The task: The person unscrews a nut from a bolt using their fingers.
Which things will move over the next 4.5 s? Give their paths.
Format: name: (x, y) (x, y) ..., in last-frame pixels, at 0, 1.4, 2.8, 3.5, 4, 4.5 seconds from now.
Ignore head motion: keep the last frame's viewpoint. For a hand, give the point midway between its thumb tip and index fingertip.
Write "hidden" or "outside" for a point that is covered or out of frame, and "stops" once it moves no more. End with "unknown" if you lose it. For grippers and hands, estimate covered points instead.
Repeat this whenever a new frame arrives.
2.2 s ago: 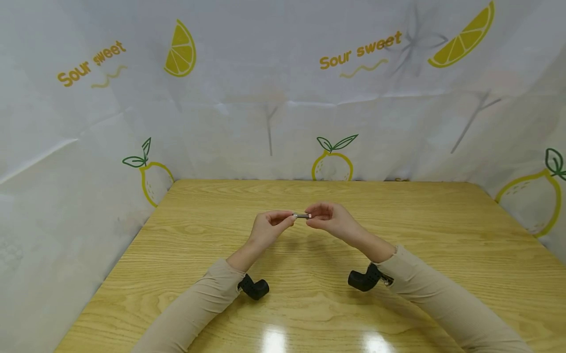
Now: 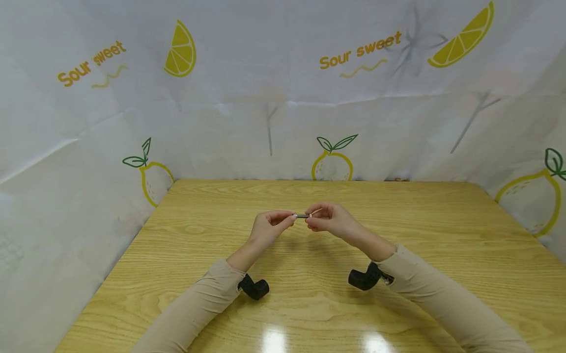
small metal bolt: (301, 217) (300, 217) (300, 216) (297, 217) (294, 220) (287, 224)
small metal nut: (310, 216) (311, 218) (312, 216) (316, 217) (326, 222) (335, 226)
left hand: (301, 216) (300, 216) (300, 217) (298, 218) (294, 220) (287, 223)
right hand: (313, 219) (312, 220) (314, 218) (319, 219) (331, 224) (339, 230)

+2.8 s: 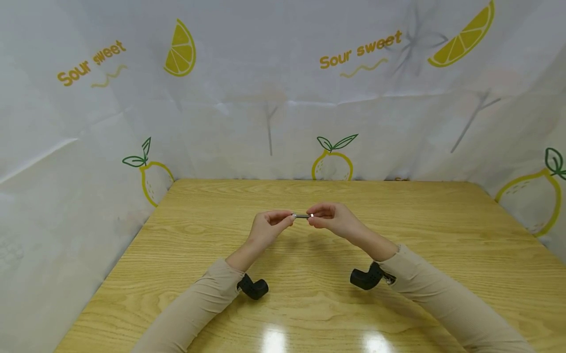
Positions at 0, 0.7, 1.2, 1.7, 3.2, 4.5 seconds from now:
small metal bolt: (300, 216) (297, 217) (294, 220) (287, 224) (282, 231) (281, 238)
small metal nut: (312, 216) (316, 217) (327, 222) (335, 226) (339, 237) (338, 238)
left hand: (300, 216) (298, 218) (294, 220) (287, 223) (284, 231) (283, 237)
right hand: (314, 218) (319, 219) (331, 224) (340, 229) (344, 239) (344, 239)

